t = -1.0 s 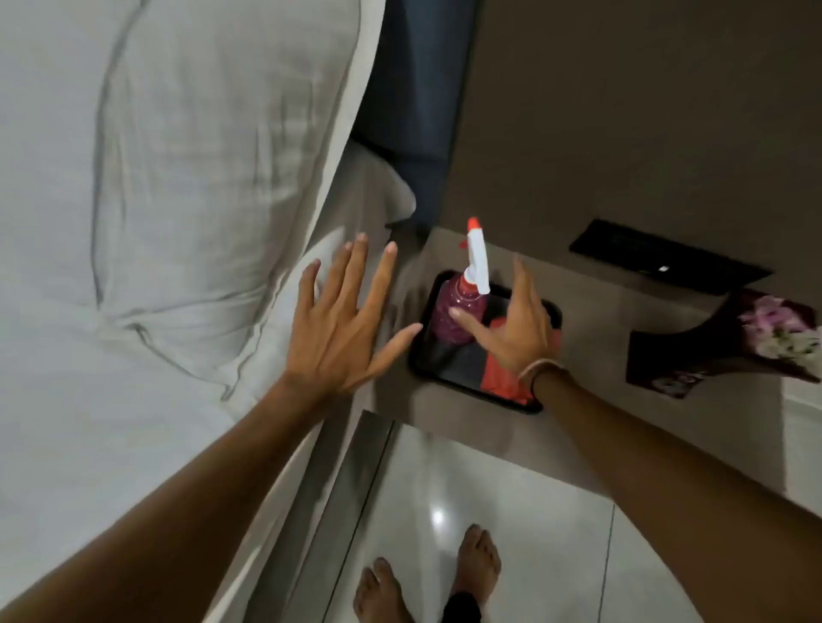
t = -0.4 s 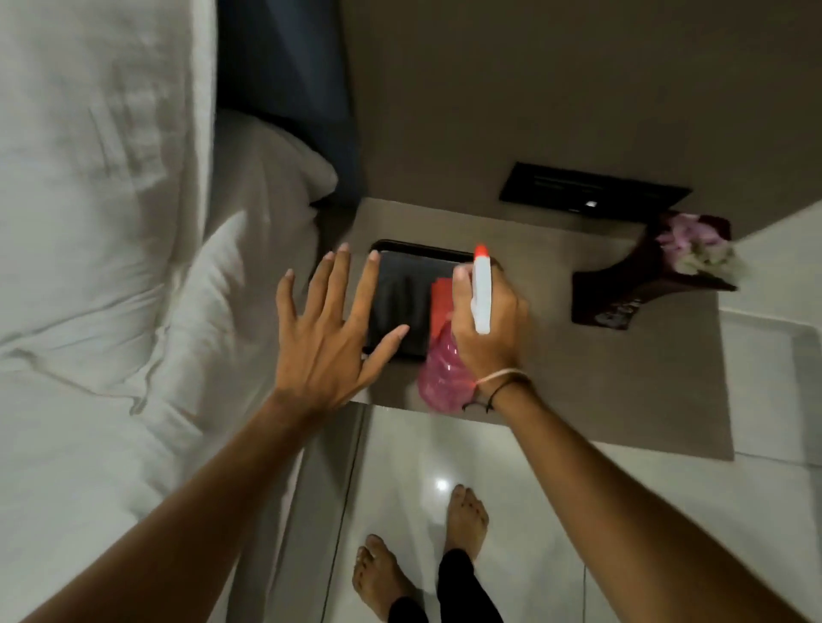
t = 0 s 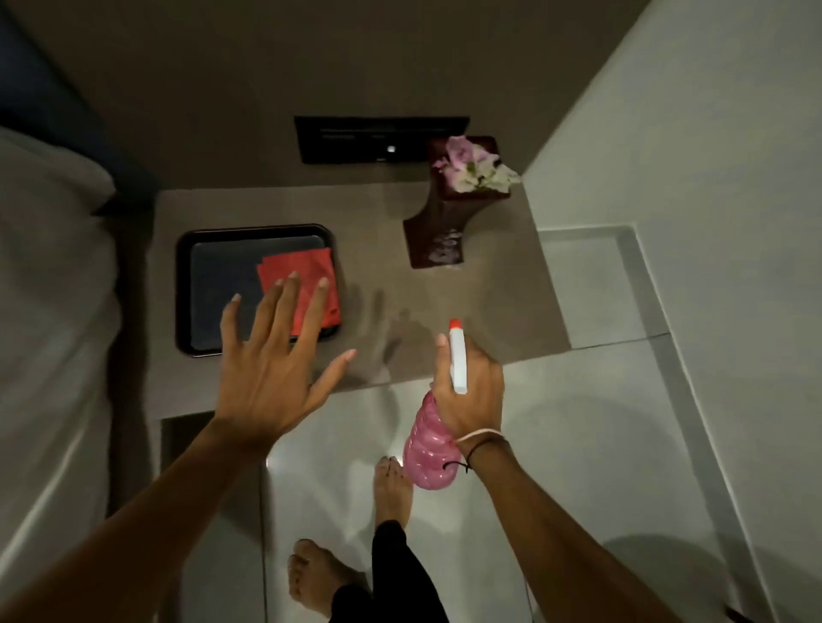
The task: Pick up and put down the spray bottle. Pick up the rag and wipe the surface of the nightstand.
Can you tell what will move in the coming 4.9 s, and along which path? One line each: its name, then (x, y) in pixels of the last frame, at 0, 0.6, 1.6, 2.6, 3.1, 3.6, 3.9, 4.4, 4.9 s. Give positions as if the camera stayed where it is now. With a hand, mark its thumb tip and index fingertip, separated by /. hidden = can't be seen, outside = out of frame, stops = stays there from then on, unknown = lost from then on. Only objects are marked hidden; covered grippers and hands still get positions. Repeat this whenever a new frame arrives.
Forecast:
pink spray bottle: (441, 417) (391, 359) (286, 254) stops
red rag: (301, 288) (301, 288) (301, 288) (382, 314) (431, 310) (474, 306) (498, 210) (453, 266) (456, 230)
dark red vase with flowers: (451, 208) (451, 208) (451, 208) (451, 208) (451, 208) (454, 187) (450, 200) (450, 192) (451, 186)
left hand: (341, 351)/(310, 286) (281, 334)/(241, 271) (222, 347)/(218, 331) (367, 301)/(370, 272) (509, 182)/(500, 118) (500, 153)/(501, 114) stops
right hand: (444, 336)/(445, 362) (370, 280)/(379, 300) (248, 274)/(277, 231) (426, 262)/(375, 279) unknown

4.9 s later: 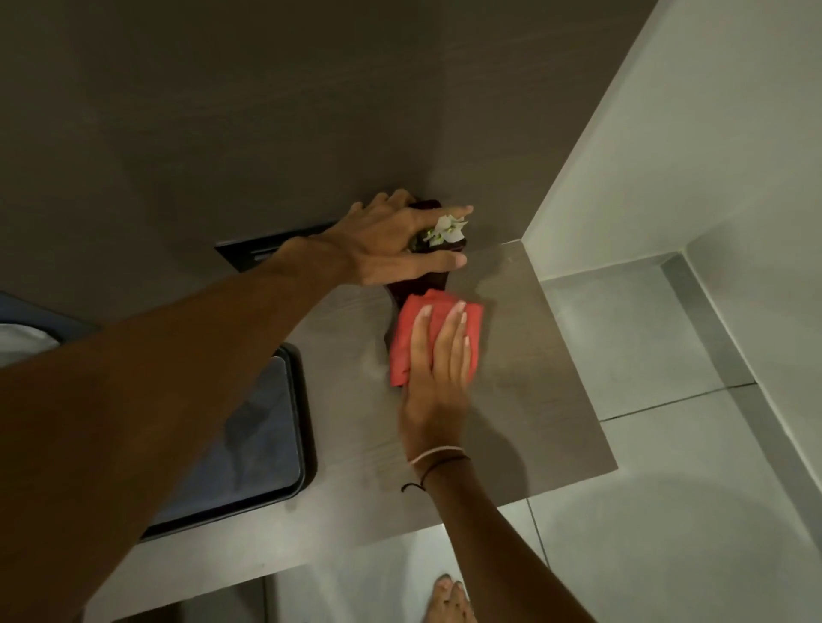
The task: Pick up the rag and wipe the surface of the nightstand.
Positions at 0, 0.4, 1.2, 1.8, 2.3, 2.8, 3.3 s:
red rag: (435, 339) (451, 419) (419, 417) (515, 404) (393, 456) (472, 474) (315, 460)
dark red vase with flowers: (421, 285) (420, 299) (421, 303) (401, 292) (413, 300) (426, 319) (402, 324)
left hand: (459, 259)/(468, 206) (454, 258)/(463, 202) (459, 276)/(469, 209) (430, 260)/(440, 197) (446, 271)/(457, 206) (460, 341)/(468, 253) (279, 461)/(281, 436)
right hand: (414, 360)/(432, 308) (427, 447)/(420, 393) (388, 450)/(405, 390) (478, 418)/(503, 366) (375, 494)/(350, 449) (487, 466)/(481, 443) (328, 475)/(326, 425)

